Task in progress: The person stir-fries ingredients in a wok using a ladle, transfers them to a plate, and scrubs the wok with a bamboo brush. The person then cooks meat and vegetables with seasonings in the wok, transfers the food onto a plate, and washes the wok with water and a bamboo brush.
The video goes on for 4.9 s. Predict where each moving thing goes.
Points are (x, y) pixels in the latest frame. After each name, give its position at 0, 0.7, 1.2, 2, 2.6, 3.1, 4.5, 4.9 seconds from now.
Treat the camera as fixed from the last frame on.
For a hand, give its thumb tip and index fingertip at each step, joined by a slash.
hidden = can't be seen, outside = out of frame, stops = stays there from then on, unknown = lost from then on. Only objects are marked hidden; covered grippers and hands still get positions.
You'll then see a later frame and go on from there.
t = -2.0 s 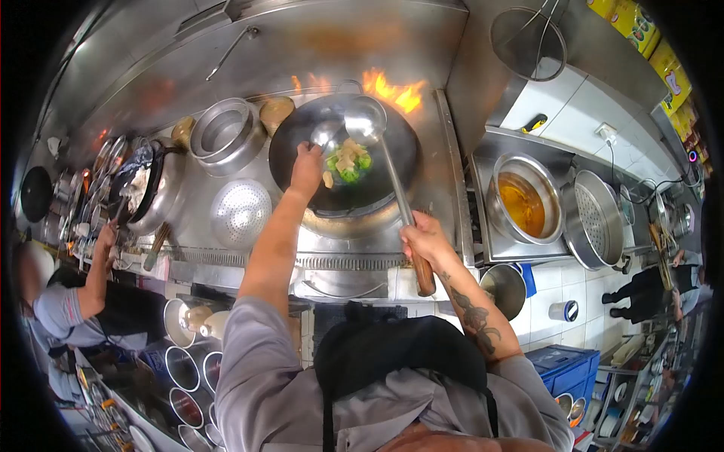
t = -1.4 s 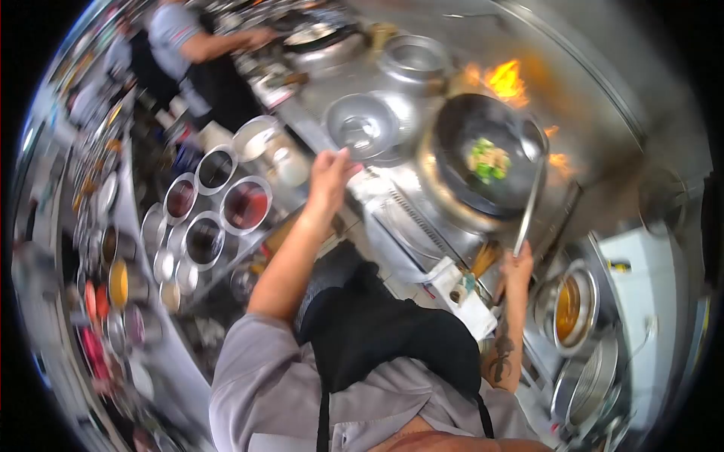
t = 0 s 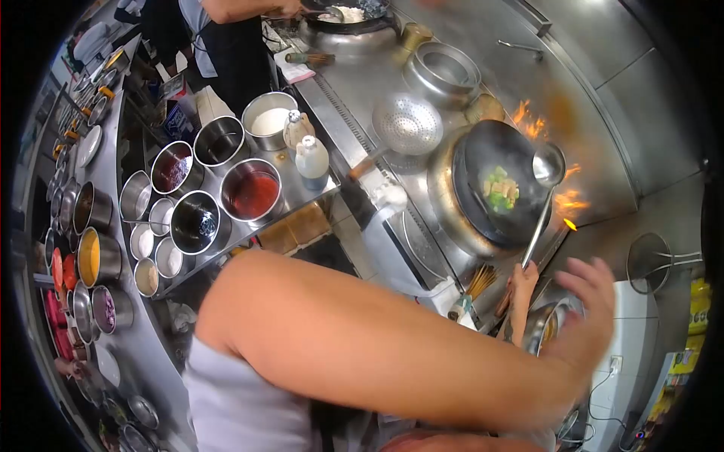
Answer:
steel ladle with wooden handle: (541, 220) (364, 124) (336, 123) (343, 121) (346, 122) (347, 121) (535, 239) (533, 234)
white cloth: (390, 198) (390, 198) (390, 198) (390, 198) (390, 198) (390, 198) (397, 185) (452, 195)
left hand: (558, 307)/(574, 276) (280, 138)/(278, 125) (278, 135)/(274, 122) (291, 117)/(288, 119) (279, 135)/(273, 130) (295, 112)/(292, 116) (396, 197)/(393, 176) (462, 173)/(466, 191)
right hand: (516, 260)/(523, 253) (378, 177)/(374, 167) (353, 166)/(351, 166) (354, 163)/(352, 161) (356, 161)/(354, 160) (358, 160)/(354, 160) (518, 264)/(518, 264) (517, 257)/(515, 251)

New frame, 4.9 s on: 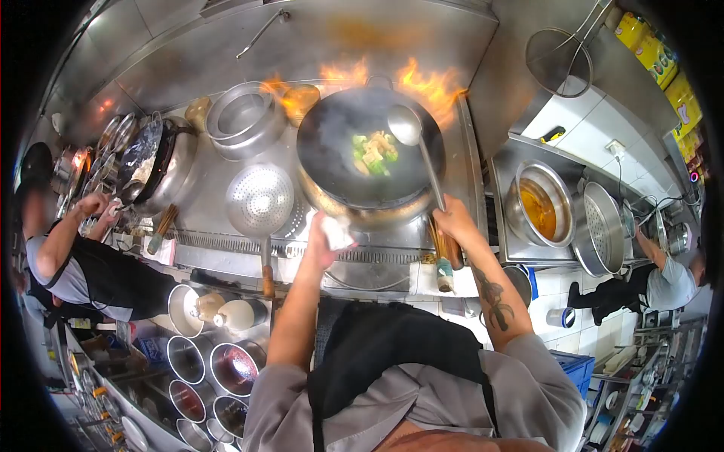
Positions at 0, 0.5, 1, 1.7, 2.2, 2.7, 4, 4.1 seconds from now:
black wok: (370, 148) (370, 149) (374, 167) (377, 172) (373, 161) (372, 160) (374, 162) (373, 171)
steel ladle with wooden handle: (430, 175) (410, 196) (423, 194) (433, 191) (426, 206) (420, 213) (417, 200) (421, 188)
white cloth: (335, 233) (349, 202) (369, 225) (365, 247) (361, 220) (357, 227) (355, 219) (357, 259)
broccoli and meat pieces: (374, 153) (355, 171) (365, 173) (371, 127) (371, 141) (370, 155) (368, 155) (376, 127)
left hand: (321, 210)/(341, 216) (355, 190)/(357, 193) (371, 206)/(374, 206) (367, 235)/(374, 238) (363, 206)/(370, 207) (365, 214)/(368, 212) (364, 208)/(367, 204) (370, 243)/(374, 241)
right hand: (436, 211)/(431, 206) (433, 233)/(430, 228) (472, 242)/(465, 217) (472, 230)/(468, 217) (469, 244)/(459, 226) (473, 252)/(463, 231) (463, 241)/(459, 227) (463, 226)/(460, 215)

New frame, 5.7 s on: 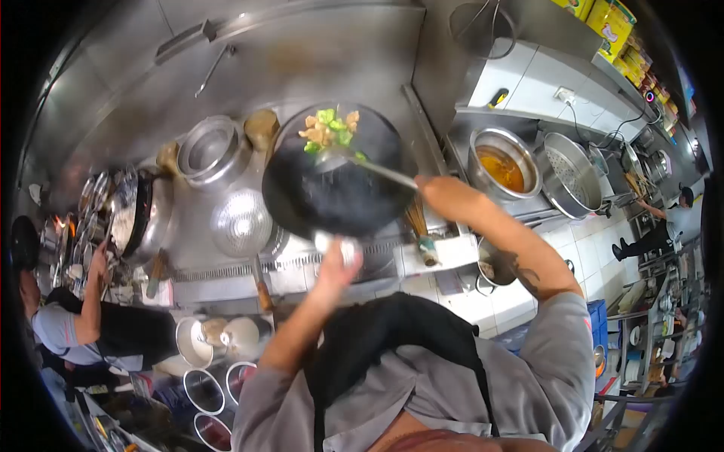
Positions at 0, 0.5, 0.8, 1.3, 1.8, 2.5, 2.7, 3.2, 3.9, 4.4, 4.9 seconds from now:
black wok: (338, 174) (332, 171) (335, 180) (320, 157) (326, 186) (345, 188) (387, 202) (539, 315) (533, 406) (525, 437) outside
steel ladle with wooden handle: (382, 172) (378, 191) (379, 183) (394, 145) (356, 218) (408, 230) (453, 258) (528, 388) outside outside outside
white cloth: (337, 245) (328, 220) (334, 257) (311, 233) (307, 243) (311, 258) (338, 275) (458, 340) (502, 360) (510, 379) (502, 400)
broccoli and meat pieces: (330, 130) (320, 176) (326, 144) (310, 134) (302, 184) (358, 166) (410, 179) (555, 310) outside outside outside
left hand: (341, 234)/(347, 234) (329, 208)/(335, 207) (338, 244)/(341, 244) (321, 227)/(324, 226) (313, 232)/(318, 232) (320, 250)/(321, 253) (347, 271)/(348, 273) (465, 340)/(466, 341) (507, 364)/(503, 369) (514, 385)/(509, 388) (504, 405)/(500, 407)
right hand: (429, 194)/(425, 189) (439, 217)/(432, 206) (427, 212)/(425, 197) (418, 206)/(423, 187) (379, 227)/(367, 232) (436, 264)/(420, 255) (476, 301)/(459, 289) (511, 424)/(513, 406) outside outside outside

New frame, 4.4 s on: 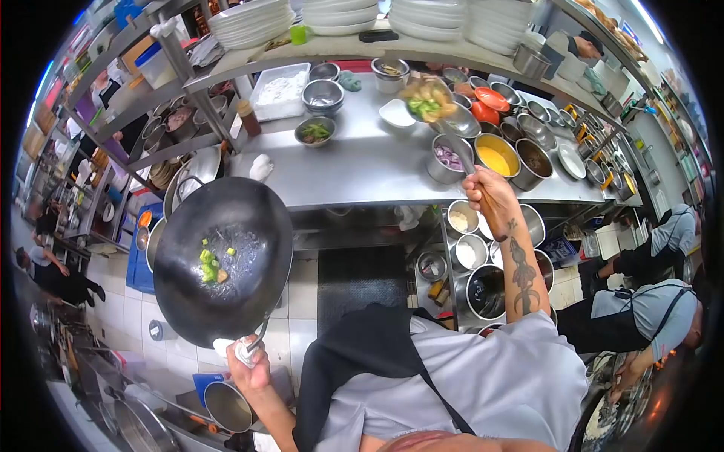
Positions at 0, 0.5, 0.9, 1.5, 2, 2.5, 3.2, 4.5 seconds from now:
black wok: (223, 262) (237, 249) (236, 247) (246, 239) (234, 247) (238, 259) (213, 268) (237, 302)
steel ladle with wooden handle: (458, 149) (485, 139) (465, 147) (474, 140) (304, 226) (260, 301) (280, 281) (269, 326)
white cloth: (239, 350) (249, 337) (244, 335) (252, 326) (257, 318) (257, 322) (242, 333) (256, 360)
broccoli and meat pieces: (428, 99) (462, 105) (442, 120) (448, 121) stops
left hand: (234, 340)/(239, 340) (246, 327)/(251, 328) (242, 325)/(247, 324) (250, 319)/(255, 319) (260, 311)/(263, 311) (259, 315)/(262, 313) (245, 327)/(246, 325) (257, 354)/(259, 353)
right hand: (473, 176)/(470, 170) (494, 162)/(492, 160) (467, 169)/(466, 167) (488, 171)/(484, 170) (342, 261)/(331, 239) (302, 301)/(287, 310) (331, 307)/(314, 293) (307, 323)/(298, 328)

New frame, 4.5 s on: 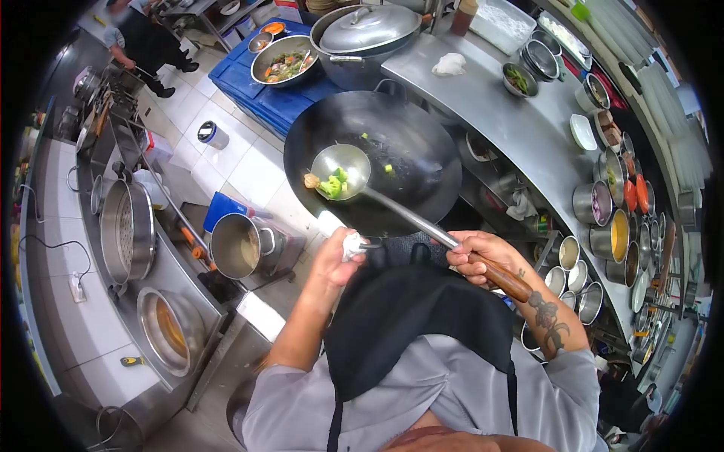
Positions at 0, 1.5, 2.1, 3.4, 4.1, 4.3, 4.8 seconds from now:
black wok: (372, 164) (348, 141) (372, 150) (260, 159) (220, 324) (253, 373) (304, 436)
steel ladle with wooden handle: (409, 218) (447, 157) (410, 190) (549, 165) (337, 298) (315, 340) (280, 410)
white cloth: (343, 235) (334, 229) (336, 230) (276, 253) (324, 404) (364, 430) (376, 446)
left hand: (349, 229)/(352, 230) (343, 223)/(345, 223) (341, 223)/(342, 228) (269, 238)/(271, 237) (300, 391)/(302, 383) (344, 427)/(342, 420) (360, 436)/(358, 435)
right hand: (460, 248)/(439, 242) (462, 205)/(454, 191) (471, 237)/(441, 227) (542, 228)/(540, 214) (411, 249)/(399, 248) (400, 274)/(376, 276) (331, 345)/(317, 347)

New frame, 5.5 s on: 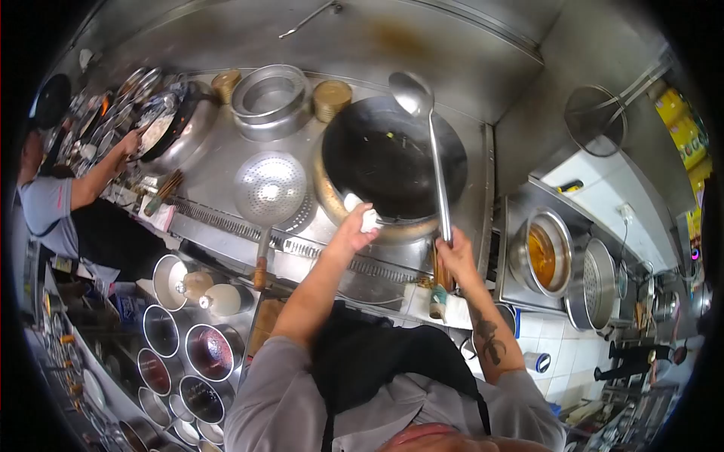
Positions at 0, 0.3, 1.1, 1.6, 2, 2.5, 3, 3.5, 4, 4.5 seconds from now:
steel ladle with wooden handle: (436, 160) (361, 108) (318, 77) (262, 103) (298, 98) (428, 158) (463, 199) (403, 127) (259, 101) (300, 87)
white cloth: (362, 214) (319, 245) (304, 257) (295, 261) (306, 269) (306, 269) (306, 269) (306, 269) (306, 269) hidden
left hand: (369, 203)/(372, 208) (329, 241)/(325, 237) (304, 266)/(288, 246) (304, 275)/(288, 250) (296, 185)/(283, 168) (366, 138)/(371, 136) (394, 155)/(396, 153) (296, 176)/(298, 174) (284, 213)/(284, 210) (316, 196)/(315, 196)
right hand: (439, 240)/(439, 233) (372, 141)/(371, 139) (338, 101)/(340, 101) (279, 94)/(276, 95) (331, 103)/(312, 106) (454, 216)/(441, 200) (474, 279)/(480, 258) (417, 184)/(416, 181) (268, 122)/(269, 122) (329, 87)/(309, 93)

